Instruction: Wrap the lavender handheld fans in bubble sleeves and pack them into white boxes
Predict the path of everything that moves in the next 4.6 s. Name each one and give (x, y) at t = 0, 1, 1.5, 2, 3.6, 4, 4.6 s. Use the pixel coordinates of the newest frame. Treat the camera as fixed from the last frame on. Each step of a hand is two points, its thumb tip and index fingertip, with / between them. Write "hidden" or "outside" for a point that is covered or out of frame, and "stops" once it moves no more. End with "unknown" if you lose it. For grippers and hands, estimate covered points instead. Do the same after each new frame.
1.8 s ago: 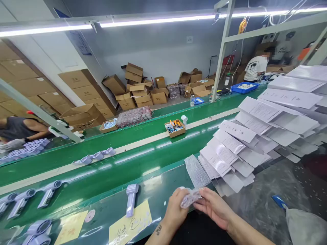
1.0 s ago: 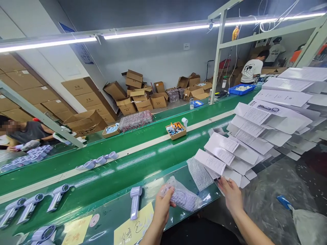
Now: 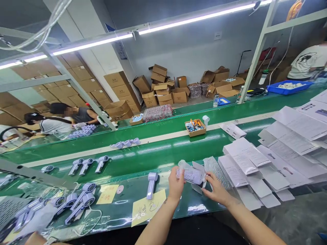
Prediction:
white box: (200, 178) (204, 164) (196, 148) (191, 138) (171, 147) stops
white box: (233, 130) (233, 130) (233, 128) (236, 126) (202, 136) stops
lavender handheld fan: (152, 184) (152, 184) hidden hidden (220, 207) (241, 232) (214, 208)
bubble sleeve: (216, 171) (216, 171) (216, 171) (216, 171) (216, 171) (214, 177) (201, 192)
left hand: (186, 170)/(184, 168) (209, 181)/(206, 178) unknown
right hand: (203, 188)/(202, 180) (215, 178)/(205, 166) (233, 127)/(231, 121) (232, 122)/(233, 117) (209, 197)/(210, 197) (241, 237)/(233, 211) (212, 197)/(203, 192)

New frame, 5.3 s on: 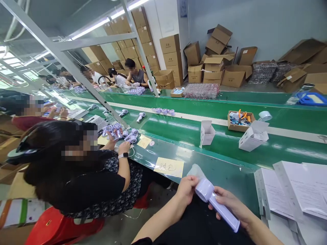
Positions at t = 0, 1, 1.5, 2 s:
white box: (207, 133) (207, 133) (207, 133) (216, 132)
lavender handheld fan: (216, 203) (221, 197) (208, 165) (209, 138)
bubble sleeve: (196, 176) (219, 192) (205, 168) (202, 144)
left hand: (201, 179)/(199, 182) (211, 189)/(210, 191) (210, 174)/(204, 152) (202, 129)/(199, 130)
right hand: (215, 197)/(208, 189) (224, 191)/(229, 197) (217, 161)/(217, 168) (223, 138)/(217, 128)

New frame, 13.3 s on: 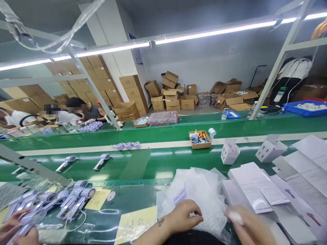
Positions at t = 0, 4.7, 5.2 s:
bubble sleeve: hidden (165, 212) (156, 197)
left hand: (201, 222)/(202, 215) (159, 208)/(160, 211) (139, 199)/(142, 200)

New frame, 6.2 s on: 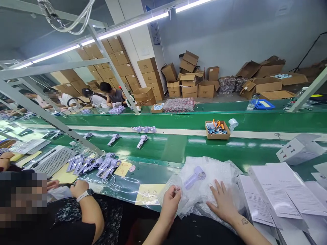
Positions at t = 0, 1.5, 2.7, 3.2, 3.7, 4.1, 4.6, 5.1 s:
bubble sleeve: (171, 191) hidden hidden hidden (191, 188) (207, 193) (195, 165) (189, 165)
white box: hidden hidden hidden hidden hidden (280, 186) (280, 186) (273, 184)

